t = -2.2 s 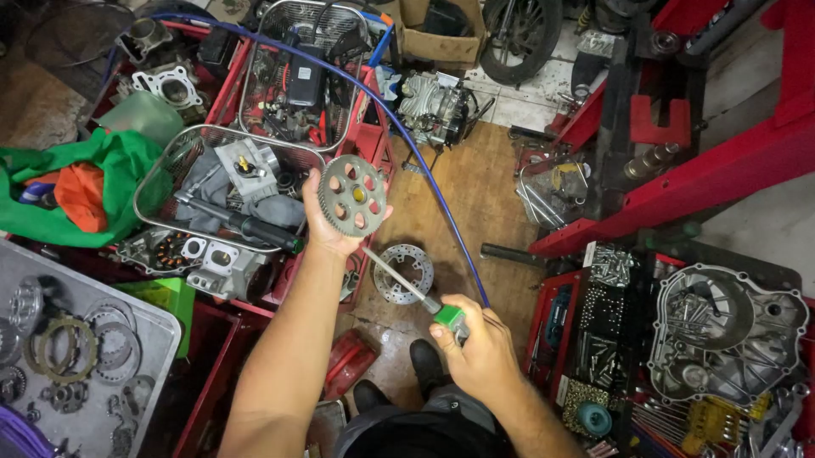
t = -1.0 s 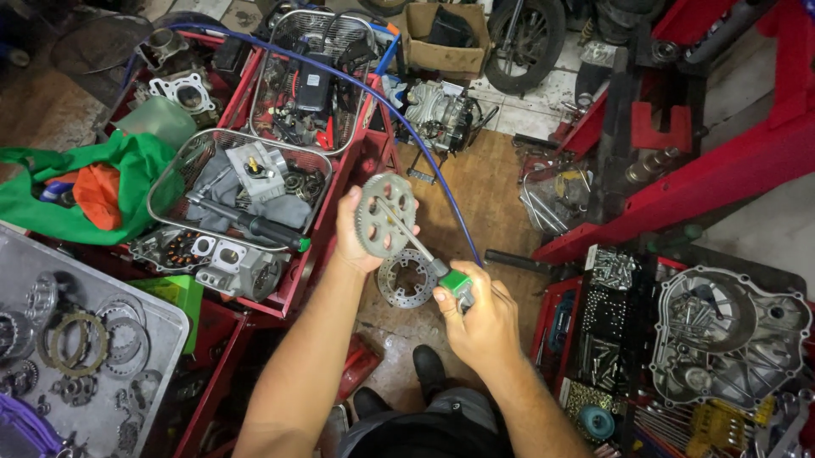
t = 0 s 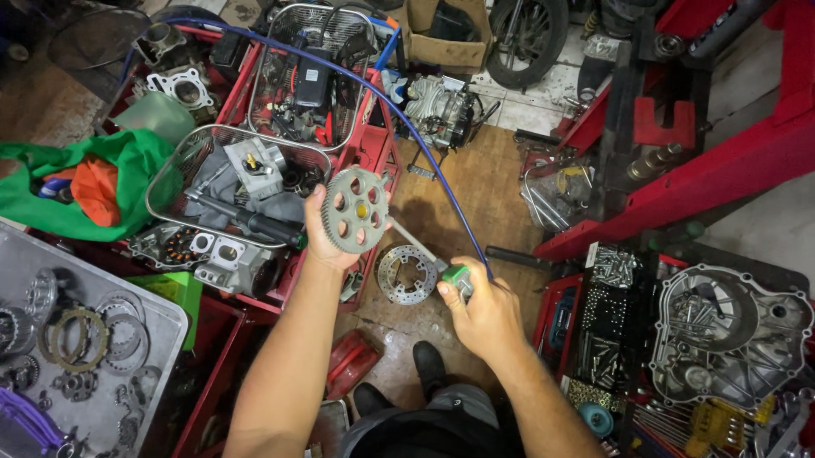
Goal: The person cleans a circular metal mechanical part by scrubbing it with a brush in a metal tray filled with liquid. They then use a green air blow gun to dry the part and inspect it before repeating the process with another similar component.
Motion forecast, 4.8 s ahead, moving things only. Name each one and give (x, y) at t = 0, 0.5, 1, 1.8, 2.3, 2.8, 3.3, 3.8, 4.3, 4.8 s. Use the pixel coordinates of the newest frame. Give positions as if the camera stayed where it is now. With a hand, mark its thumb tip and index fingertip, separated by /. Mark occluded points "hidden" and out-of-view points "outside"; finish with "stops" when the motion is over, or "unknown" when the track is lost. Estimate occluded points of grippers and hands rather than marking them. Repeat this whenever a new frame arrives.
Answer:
round metal gear with holes: (355, 210) (340, 208) (361, 206) (357, 202) (357, 199) (343, 210) (330, 223) (338, 237) (336, 250) (289, 289)
green air blow gun: (456, 277) (446, 307) (439, 298) (424, 286) (438, 292) (444, 304) (451, 289) (438, 291) (432, 309) (420, 315)
left hand: (317, 186)/(365, 174) (302, 186)/(351, 175) (331, 173)/(336, 185) (318, 166)/(328, 181) (324, 172)/(330, 186) (309, 185)/(341, 191) (284, 202)/(333, 186) (302, 214)/(343, 196) (297, 226)/(332, 209) (241, 280)/(272, 255)
right hand: (443, 288)/(456, 263) (434, 320)/(443, 291) (429, 309)/(442, 282) (414, 297)/(426, 272) (425, 302)/(440, 276) (432, 316)/(446, 287) (440, 301)/(451, 274) (428, 308)/(435, 276) (424, 326)/(426, 293) (415, 332)/(412, 302)

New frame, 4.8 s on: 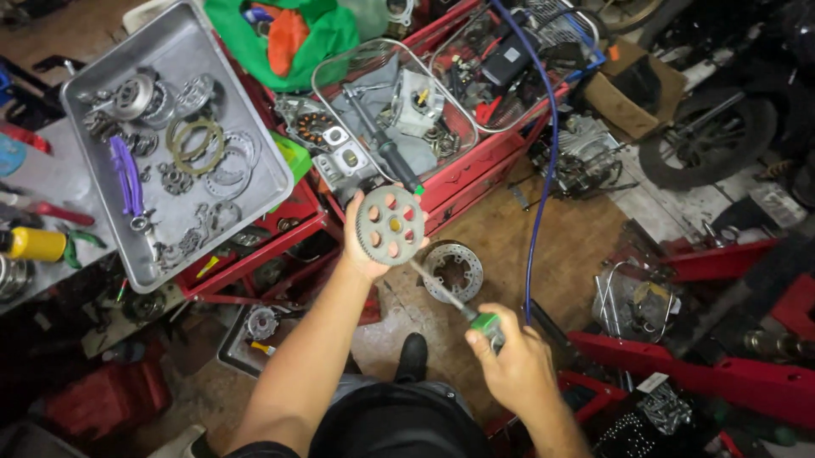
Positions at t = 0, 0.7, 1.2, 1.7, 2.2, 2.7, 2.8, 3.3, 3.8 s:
round metal gear with holes: (390, 225) (342, 264) (289, 308) (277, 345) (264, 369) (260, 367) (242, 365) (203, 366) (216, 390)
green air blow gun: (485, 326) (441, 334) (410, 339) (392, 351) (381, 339) (352, 331) (345, 351) (336, 337) (336, 284)
left hand: (359, 191)/(396, 188) (320, 234)/(350, 228) (252, 285)/(289, 271) (243, 324)/(287, 302) (278, 406)/(274, 339) (274, 408)/(263, 337) (259, 398)/(242, 334) (196, 369)/(193, 321) (166, 411)/(188, 357)
right hand: (473, 337)/(484, 310) (428, 345)/(438, 316) (393, 353)/(409, 327) (373, 367)/(387, 336) (366, 354)/(380, 335) (339, 348)/(350, 326) (331, 373)/(341, 347) (329, 361)/(329, 335) (337, 302)/(328, 285)

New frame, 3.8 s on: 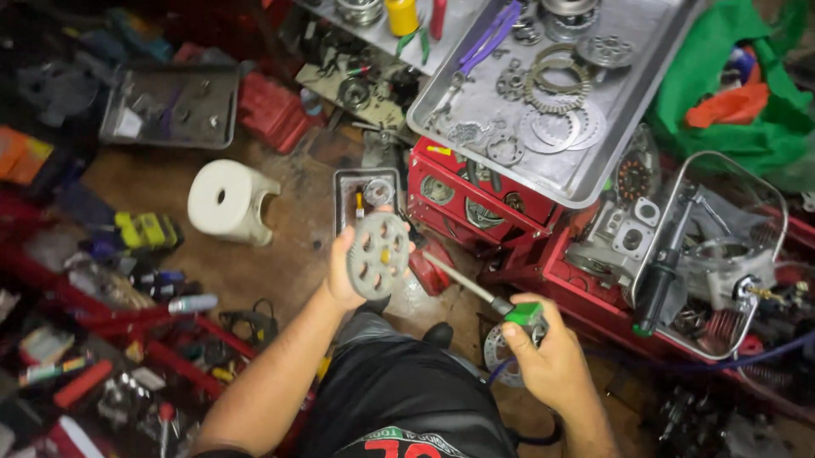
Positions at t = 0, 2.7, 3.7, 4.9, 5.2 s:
green air blow gun: (523, 316) hidden (632, 261) (568, 293) (568, 292)
white plastic stool: (230, 200) (230, 200) (230, 200) (230, 200) (222, 176)
left hand: (349, 230)/(388, 212) outside (117, 432)/outside (204, 124)/(217, 101) (301, 115)/(311, 112)

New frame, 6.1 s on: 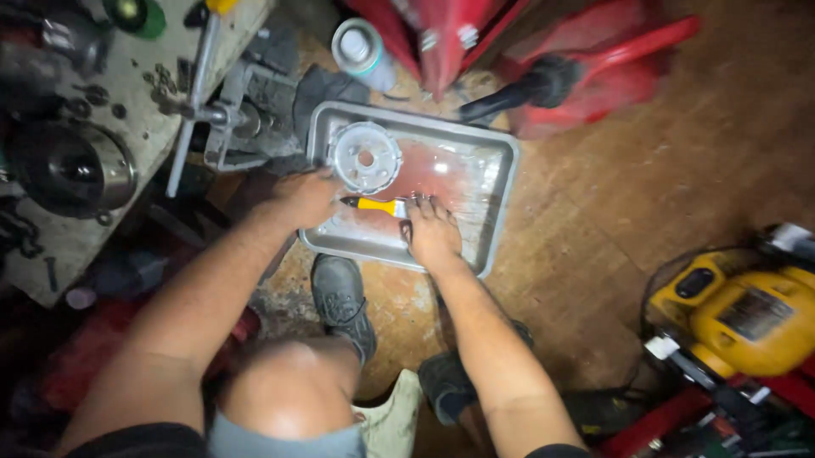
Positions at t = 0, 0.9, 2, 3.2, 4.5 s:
yellow-handled brush: (379, 205) (421, 206) (483, 179) (382, 206) (382, 182)
slotted metal clutch basket: (365, 158) (379, 159) (359, 180) (371, 181) (376, 180)
left hand: (340, 202)/(343, 182) (387, 188)/(370, 160) (346, 169)/(346, 164) (349, 170)/(358, 170) (355, 164)/(364, 164)
right hand: (407, 227)/(409, 199) (436, 224)/(447, 218) (478, 192)/(480, 193) (365, 208)/(367, 197) (380, 184)/(383, 172)

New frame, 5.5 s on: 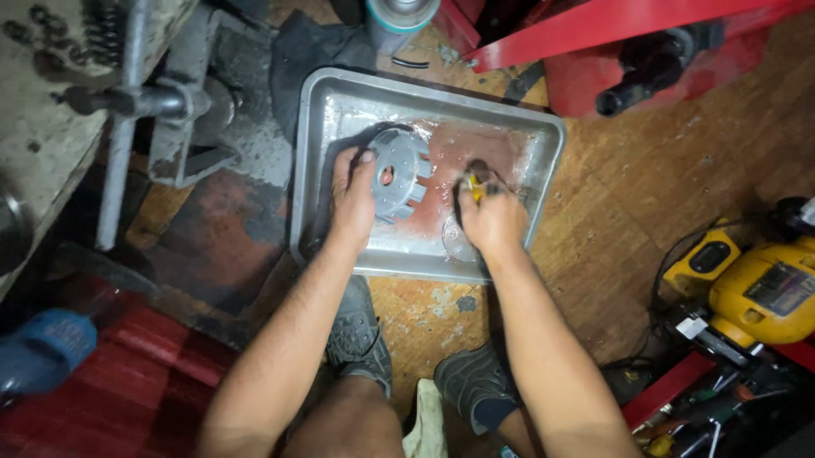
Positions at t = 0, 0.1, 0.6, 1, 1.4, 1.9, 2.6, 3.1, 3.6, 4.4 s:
yellow-handled brush: (478, 187) (476, 186) (426, 199) (442, 183) (431, 193) (440, 199) (430, 195) (440, 189) (518, 205) (432, 209)
slotted metal clutch basket: (396, 173) (396, 174) (402, 168) (401, 170) (407, 170) (405, 174) (401, 174) (402, 172) (426, 197) (389, 172)
left hand: (368, 156)/(367, 152) (370, 156)/(368, 151) (376, 154)/(375, 153) (366, 153)/(371, 150) (369, 159)/(377, 155) (373, 160)/(377, 156) (368, 162)/(374, 157) (372, 162)/(369, 158) (406, 202)/(433, 186) (368, 162)/(362, 141)
right hand: (461, 193)/(470, 185) (449, 188)/(453, 171) (394, 197)/(400, 191) (395, 185)/(389, 192) (389, 207)/(388, 200) (395, 205)/(408, 203) (409, 208)/(412, 191) (394, 189)/(393, 204) (493, 185)/(490, 170) (393, 213)/(392, 193)

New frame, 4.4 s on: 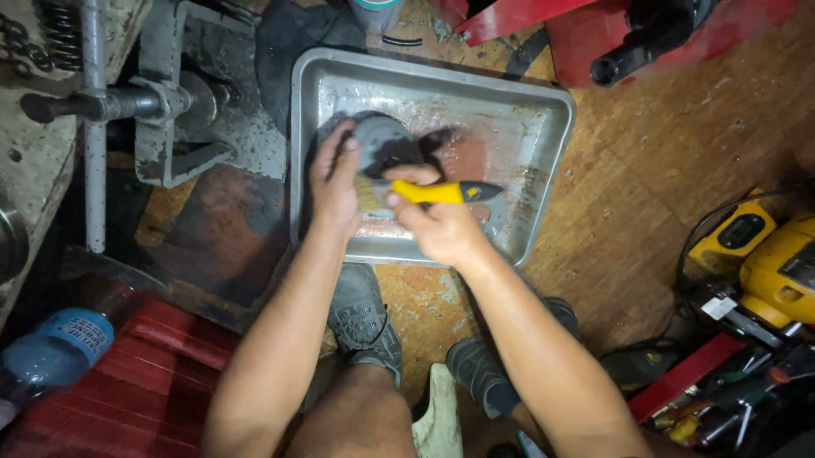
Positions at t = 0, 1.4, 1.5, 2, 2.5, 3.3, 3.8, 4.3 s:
yellow-handled brush: (428, 192) (430, 157) (422, 167) (424, 144) (495, 136) (457, 215) (467, 232) (440, 198)
slotted metal clutch basket: (383, 155) (401, 174) (402, 168) (405, 180) (417, 170) (409, 176) (406, 179) (413, 167)
left hand: (360, 146)/(353, 125) (360, 136)/(373, 133) (355, 139)/(377, 134) (420, 189)/(407, 150) (420, 198)/(415, 148) (393, 153)/(370, 145) (390, 151)/(366, 145) (384, 146)/(372, 143)
right hand: (387, 198)/(385, 178) (388, 157)/(399, 149) (384, 148)/(400, 155) (413, 181)/(427, 181) (462, 149)/(460, 128) (430, 207)/(433, 195) (442, 214)/(444, 200) (416, 193)/(419, 179)

